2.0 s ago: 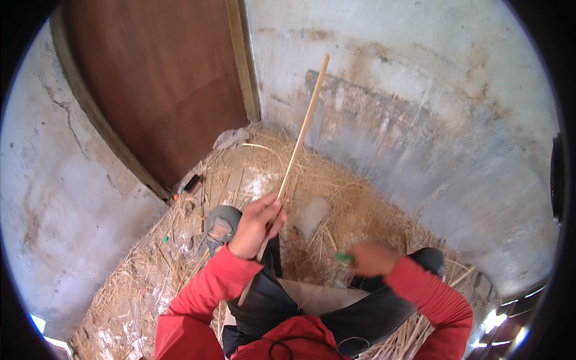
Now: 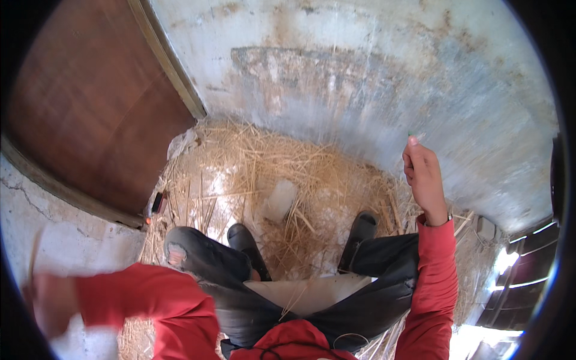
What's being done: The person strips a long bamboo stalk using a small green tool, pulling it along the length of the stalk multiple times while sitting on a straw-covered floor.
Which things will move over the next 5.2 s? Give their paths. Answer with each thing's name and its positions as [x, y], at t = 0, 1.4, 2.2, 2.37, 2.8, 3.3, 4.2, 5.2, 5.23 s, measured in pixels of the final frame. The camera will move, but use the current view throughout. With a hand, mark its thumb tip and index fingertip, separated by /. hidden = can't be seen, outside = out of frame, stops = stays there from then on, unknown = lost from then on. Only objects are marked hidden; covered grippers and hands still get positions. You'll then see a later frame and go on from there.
thin bamboo strip: [34, 256] [293, 157] [325, 187] [303, 164] [293, 160] [324, 200] [289, 156] [274, 165] [278, 164]
green utility knife: [411, 141] [407, 110] [397, 112] [406, 111] [291, 190] [435, 113] [288, 192] [316, 170] [310, 178]
right hand: [412, 137]/[411, 167] [405, 105]/[406, 126] [395, 113]/[394, 118] [402, 110]/[406, 132] [288, 194]/[304, 195] [433, 111]/[432, 121] [284, 198]/[302, 196] [310, 175]/[321, 178] [304, 182]/[315, 185]

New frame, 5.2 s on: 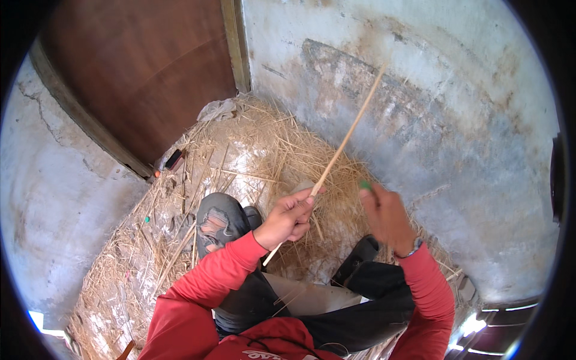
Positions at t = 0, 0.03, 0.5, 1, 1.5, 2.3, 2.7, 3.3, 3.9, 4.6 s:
thin bamboo strip: [328, 169] [332, 170] [333, 211] [332, 162] [320, 263] [329, 262] [344, 237] [343, 154] [333, 163] [322, 155]
green utility knife: [366, 188] [358, 193] [410, 154] [475, 187] [442, 214] [384, 250] [387, 253] [337, 182] [322, 191] hidden
left hand: [311, 201]/[323, 191] [313, 203]/[325, 193] [299, 241]/[312, 230] [276, 228]/[291, 212] [245, 298]/[258, 292] [252, 293]/[264, 287] [272, 284]/[286, 276] [318, 191]/[327, 179] [304, 205]/[306, 191] [291, 208]/[304, 197]
right hand: [361, 192]/[365, 196] [354, 196]/[358, 200] [410, 151]/[408, 164] [475, 177]/[466, 175] [391, 263]/[384, 267] [384, 252]/[377, 259] [389, 256]/[374, 260] [331, 189]/[343, 190] [318, 195]/[326, 193] [427, 159]/[420, 163]

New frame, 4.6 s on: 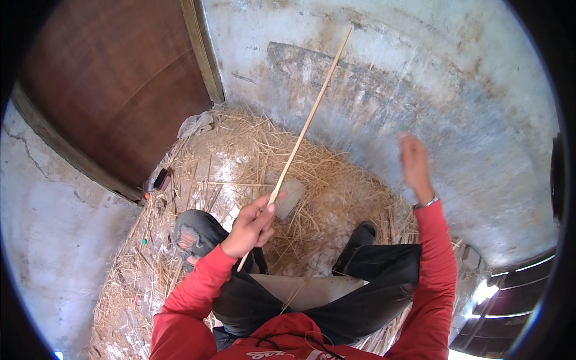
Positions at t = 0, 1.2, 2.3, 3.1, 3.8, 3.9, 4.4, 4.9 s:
thin bamboo strip: [294, 151] [318, 193] [313, 176] [314, 191] [300, 172] [300, 172] [319, 173] [300, 180]
green utility knife: hidden [411, 153] [327, 168] [445, 147] [374, 143] [362, 153] [307, 203] [308, 207]
left hand: [272, 206]/[284, 195] [267, 260]/[274, 242] [296, 213]/[302, 197] [271, 244]/[282, 232] [274, 217]/[287, 212] [275, 216]/[288, 211] [288, 221]/[297, 208] [278, 228]/[289, 222]
right hand: [400, 137]/[395, 143] [413, 129]/[403, 143] [324, 171]/[327, 173] [443, 142]/[440, 154] [371, 145]/[377, 157] [358, 155]/[363, 164] [297, 211]/[303, 204] [304, 219]/[302, 211]

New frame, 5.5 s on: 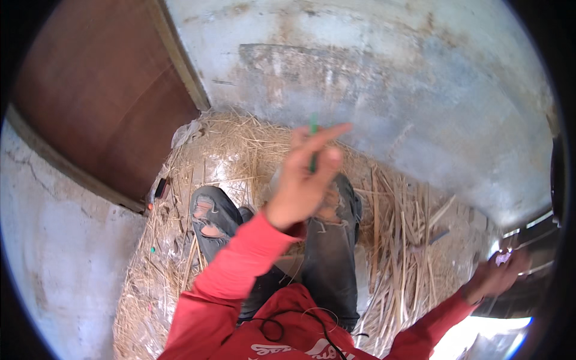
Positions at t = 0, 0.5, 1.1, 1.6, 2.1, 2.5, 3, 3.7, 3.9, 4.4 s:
thin bamboo strip: [522, 271] [521, 199] hidden hidden hidden hidden hidden hidden hidden hidden
wider bamboo strip: hidden [437, 205] [259, 119] [287, 103] [289, 107] [291, 128] [291, 148] [238, 169] [261, 182] [315, 193]
green utility knife: [313, 146] [273, 159] [280, 149] [302, 136] [298, 130] [307, 117] [320, 119] [411, 100] [368, 167] [332, 232]
left hand: [336, 157]/[340, 135] [282, 154]/[294, 150] [271, 152]/[283, 164] [286, 142]/[289, 146] [275, 133]/[287, 138] [274, 148]/[287, 152] [272, 175]/[284, 179] [214, 247]/[229, 244] [231, 248]/[246, 242] [278, 252]/[289, 242]
right hand: [428, 230]/[430, 224] [423, 197]/[414, 203] [287, 154]/[282, 151] [305, 126]/[299, 142] [303, 133]/[306, 136] [300, 127]/[308, 135] [318, 118]/[333, 134] [408, 103]/[402, 122] [372, 163]/[364, 185] [331, 240]/[337, 246]

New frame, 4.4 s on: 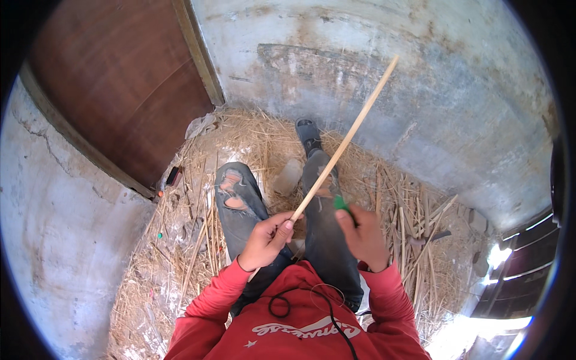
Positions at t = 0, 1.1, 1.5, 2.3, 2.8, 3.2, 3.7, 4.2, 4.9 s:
wider bamboo strip: [328, 169] [307, 209] [301, 200] [314, 189] [304, 199] [309, 195] [321, 180] stops
green utility knife: [342, 205] [353, 194] [332, 181] [295, 213] [327, 193] [317, 197] [308, 208] [314, 195] [309, 201]
left hand: [291, 222]/[301, 215] [259, 259]/[266, 252] [254, 245]/[255, 244] [274, 229]/[269, 228] [245, 253]/[246, 242] [256, 247]/[255, 238] [272, 235]/[268, 227] stops
right hand: [340, 212]/[346, 221] [356, 198]/[349, 198] [334, 183]/[337, 196] [296, 214]/[300, 225] [327, 195]/[326, 208] [313, 202]/[313, 209] [312, 211]/[312, 222] [311, 198]/[311, 208] [308, 204]/[308, 214]

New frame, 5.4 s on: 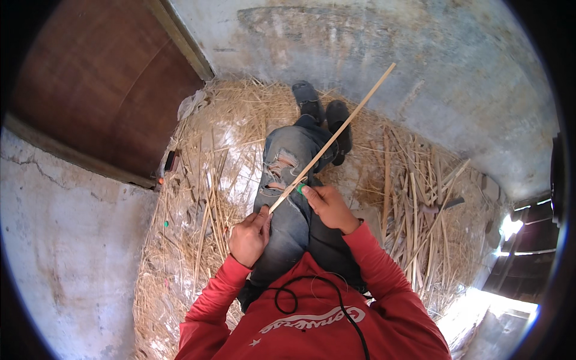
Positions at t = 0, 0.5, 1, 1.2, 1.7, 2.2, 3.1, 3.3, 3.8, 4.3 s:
wider bamboo strip: [324, 148] [322, 150] [321, 152] [317, 151] [316, 148] [313, 182] [299, 191] [285, 199] [308, 161] [320, 144]
green utility knife: [301, 189] [325, 188] [294, 229] [346, 176] [299, 196] [378, 137] [371, 130] [419, 118] [344, 142] [317, 170]
left hand: [269, 218]/[267, 208] [269, 219]/[266, 209] [269, 217]/[270, 205] [271, 218]/[269, 209] [270, 218]/[267, 209] [251, 250]/[253, 244] [240, 256]/[240, 245] [223, 264]/[224, 255] [253, 236]/[252, 226] [266, 215]/[265, 205]
right hand: [303, 191]/[310, 203] [317, 180]/[323, 203] [292, 225]/[293, 221] [323, 183]/[325, 186] [293, 202]/[307, 207] [372, 143]/[370, 151] [369, 127]/[372, 141] [413, 116]/[411, 132] [326, 143]/[329, 143] [302, 174]/[316, 167]

